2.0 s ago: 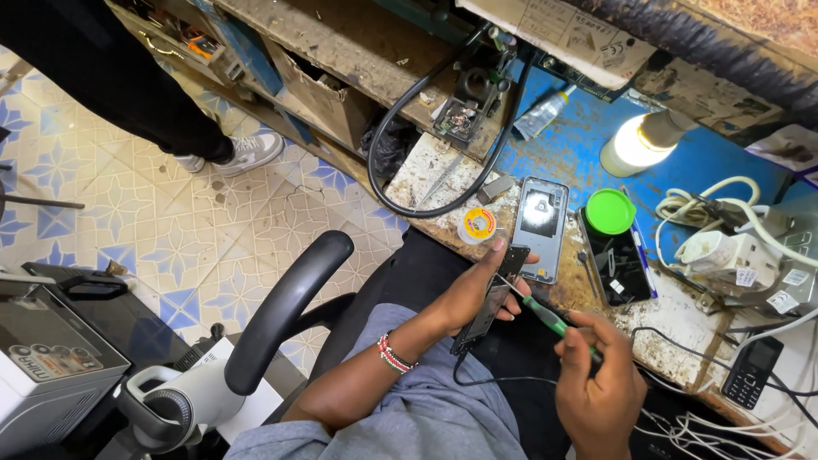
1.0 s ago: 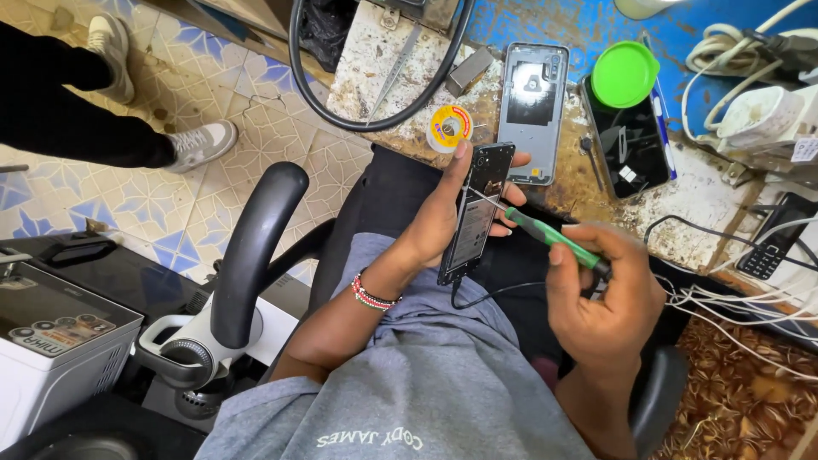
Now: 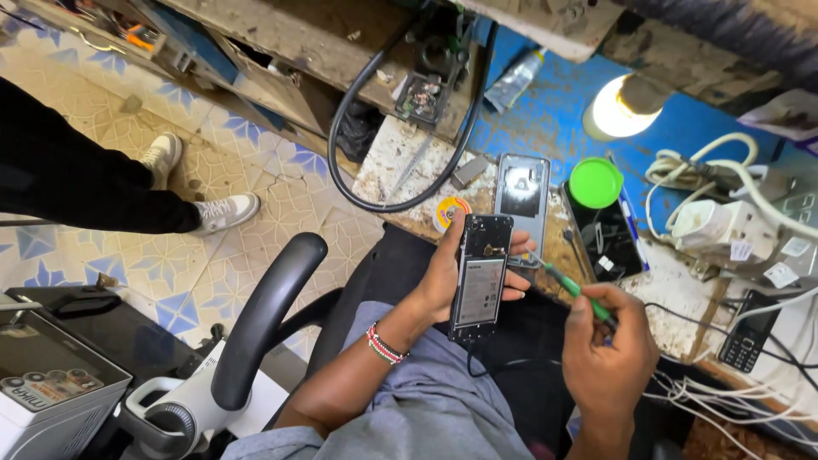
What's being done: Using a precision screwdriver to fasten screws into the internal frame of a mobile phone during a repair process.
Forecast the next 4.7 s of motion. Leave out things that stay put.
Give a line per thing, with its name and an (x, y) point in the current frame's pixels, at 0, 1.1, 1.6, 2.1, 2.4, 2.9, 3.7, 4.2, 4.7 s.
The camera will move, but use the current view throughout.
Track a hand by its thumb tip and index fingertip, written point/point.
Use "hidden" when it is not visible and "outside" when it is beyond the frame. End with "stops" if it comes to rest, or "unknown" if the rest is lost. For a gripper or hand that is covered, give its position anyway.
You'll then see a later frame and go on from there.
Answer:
black smartphone with exposed battery: (481, 277) (475, 295) (470, 295) (471, 294) (475, 290) (475, 281) stops
green precision screwdriver: (573, 289) (544, 304) (548, 308) (546, 310) (553, 300) (538, 265) (552, 284) (537, 280) (569, 280)
left hand: (454, 214)/(527, 237) (475, 243)/(527, 250) (474, 244)/(525, 252) (475, 234)/(524, 248) (475, 230)/(523, 247) (474, 219)/(524, 237) (471, 220)/(520, 238) (464, 224)/(511, 236) (453, 218)/(510, 217)
right hand: (585, 300)/(588, 294) (570, 314)/(566, 333) (578, 318)/(577, 297) (556, 331)/(554, 320) (561, 308)/(563, 292) (565, 270)/(557, 258) (565, 292)/(563, 277) (563, 289)/(563, 278) (582, 290)/(581, 283)

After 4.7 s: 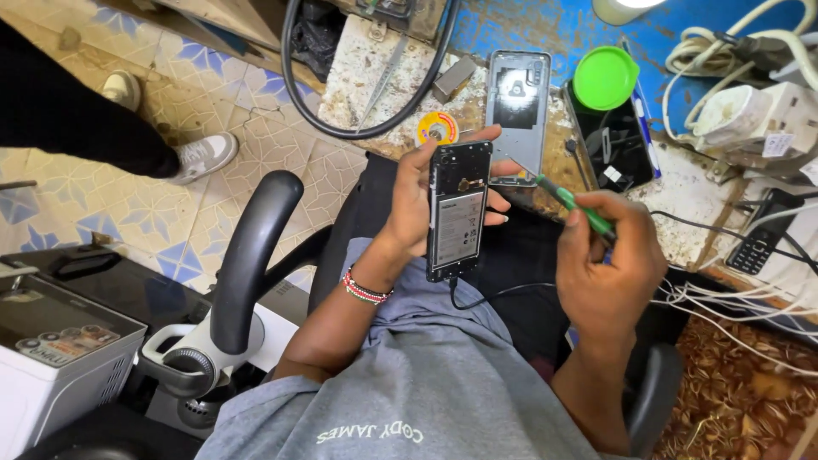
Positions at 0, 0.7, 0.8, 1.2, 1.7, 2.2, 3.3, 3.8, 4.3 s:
black smartphone with exposed battery: (459, 211) (465, 209) (466, 209) (465, 212) (458, 220) (458, 224) (470, 191) (469, 187) (461, 207)
green precision screwdriver: (566, 199) (559, 197) (560, 197) (562, 201) (553, 210) (557, 209) hidden hidden (554, 172)
left hand: (432, 139)/(499, 131) (437, 138)/(518, 144) (438, 139)/(518, 144) (447, 148)/(516, 150) (445, 155)/(512, 156) (444, 153)/(509, 152) (458, 122)/(512, 139) (455, 122)/(510, 138) (449, 131)/(506, 147)
right hand: (581, 210)/(580, 202) (580, 209)/(576, 200) (580, 210)/(575, 200) (591, 204)/(584, 222) (554, 223)/(570, 203) (572, 223)/(587, 203) unknown

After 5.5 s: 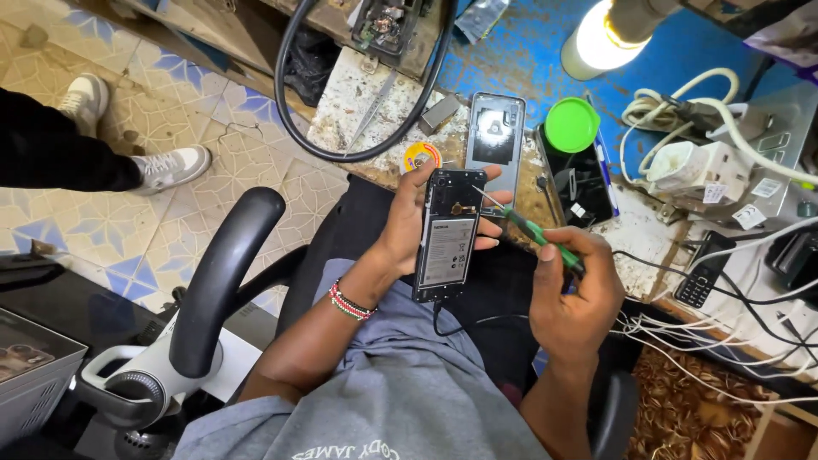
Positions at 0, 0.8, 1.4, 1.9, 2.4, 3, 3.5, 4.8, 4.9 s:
black smartphone with exposed battery: (449, 235) (443, 257) (443, 262) (439, 254) (441, 259) (442, 245) (447, 245) (443, 256) (442, 255)
green precision screwdriver: (530, 230) (534, 252) (538, 252) (536, 240) (531, 250) (546, 232) (537, 236) (539, 250) (538, 251)
left hand: (427, 161)/(498, 172) (452, 196)/(502, 191) (450, 197)/(503, 199) (439, 188)/(493, 193) (435, 193)/(494, 197) (424, 173)/(489, 175) (434, 175)/(503, 189) (438, 195)/(499, 200) (440, 194)/(499, 198)
right hand: (555, 246)/(549, 236) (531, 268)/(546, 255) (561, 262)/(571, 239) (553, 253)/(562, 236) (548, 271)/(565, 258) (562, 241)/(560, 231) (558, 244)/(553, 235) (552, 264)/(564, 236) (562, 261)/(570, 245)

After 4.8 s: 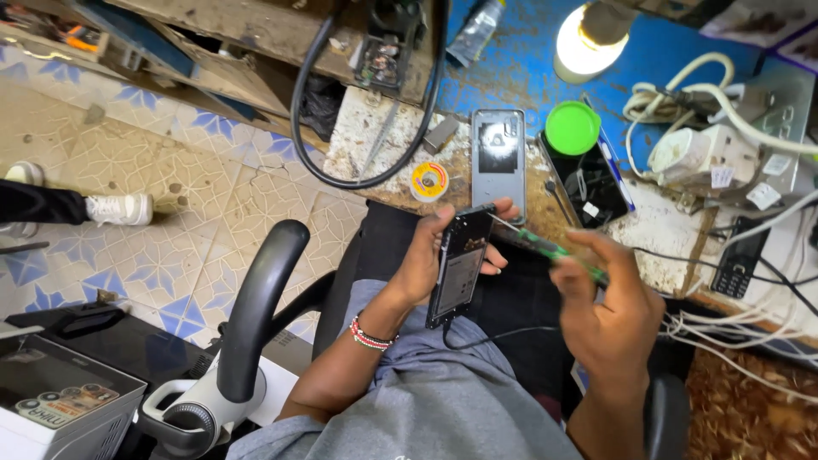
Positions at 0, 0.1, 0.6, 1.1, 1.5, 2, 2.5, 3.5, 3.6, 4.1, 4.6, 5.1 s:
green precision screwdriver: (550, 250) (550, 252) (545, 243) (544, 241) (545, 242) (547, 242) (541, 241) (524, 238) (524, 238) (531, 254) stops
left hand: (447, 209)/(509, 207) (450, 207)/(510, 206) (444, 203)/(503, 202) (443, 202)/(503, 202) (445, 203)/(503, 201) (443, 203)/(503, 203) (441, 200)/(502, 202) (444, 188)/(512, 193) (443, 192)/(511, 194) (452, 204)/(508, 199) (459, 215)/(504, 205) (458, 213)/(505, 203)
right hand: (563, 263)/(574, 235) (575, 259)/(581, 243) (549, 260)/(565, 234) (559, 258)/(573, 239) (556, 257)/(567, 244) (563, 252)/(577, 230) (564, 242)/(563, 237) (549, 246)/(547, 241) (546, 248)/(546, 243) (556, 252)/(551, 265) (556, 267)/(554, 249) (551, 268)/(562, 263)

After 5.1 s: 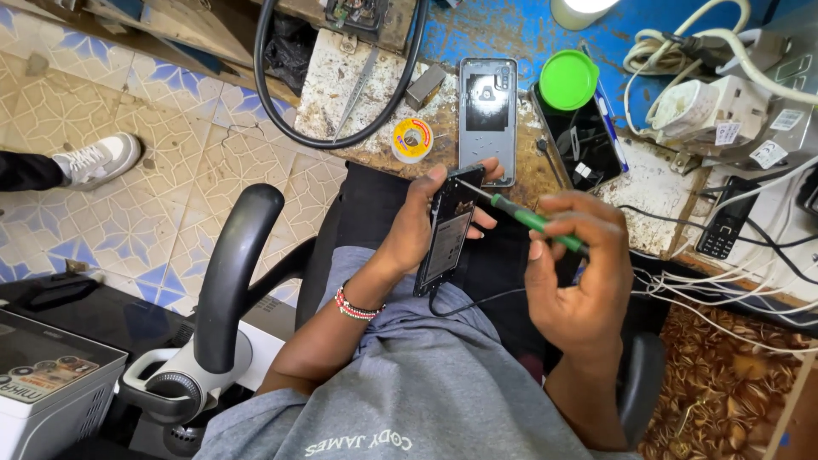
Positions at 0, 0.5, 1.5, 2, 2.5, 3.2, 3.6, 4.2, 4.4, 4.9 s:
black smartphone with exposed battery: (449, 230) (450, 231) (449, 213) (452, 216) (451, 225) (448, 227) (449, 224) (448, 223) (447, 223) (445, 214)
green precision screwdriver: (527, 218) (535, 218) (545, 196) (507, 209) (513, 223) (506, 225) (504, 220) (505, 218) (503, 217) (529, 189)
left hand: (442, 174)/(493, 163) (444, 172)/(496, 163) (426, 144)/(494, 148) (433, 148)/(499, 152) (448, 164)/(500, 157) (439, 162)/(498, 160) (435, 156)/(497, 157) (433, 155)/(495, 158) (432, 157)/(492, 158) (421, 148)/(482, 141)
right hand: (541, 234)/(553, 228) (553, 224)/(569, 211) (564, 206)/(567, 205) (528, 220)/(530, 217) (521, 217)/(544, 238) (535, 237)/(531, 221) (527, 239)/(530, 223) (523, 235)/(533, 220) (525, 225)/(528, 210) (544, 203)/(541, 197)

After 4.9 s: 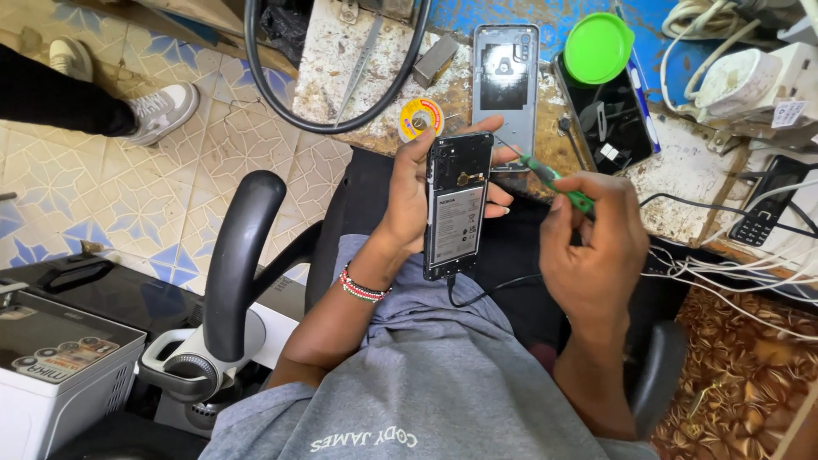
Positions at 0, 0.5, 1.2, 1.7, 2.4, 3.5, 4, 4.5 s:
black smartphone with exposed battery: (458, 204) (461, 200) (466, 234) (466, 236) (470, 233) (478, 235) stops
green precision screwdriver: (551, 179) (578, 171) (552, 151) stops
left hand: (432, 133)/(499, 123) (437, 125)/(512, 127) (434, 157)/(531, 175) (429, 159)/(520, 170) (434, 176)/(516, 166) (441, 185)/(517, 180) (455, 183)/(515, 177) (464, 193)/(522, 178)
right hand: (568, 195)/(564, 188) (591, 199)/(591, 184) (529, 202)/(533, 187) (536, 244)/(516, 219) (534, 238)/(508, 211) (514, 209)/(505, 211) (510, 209)/(506, 206) (512, 206)/(509, 198)

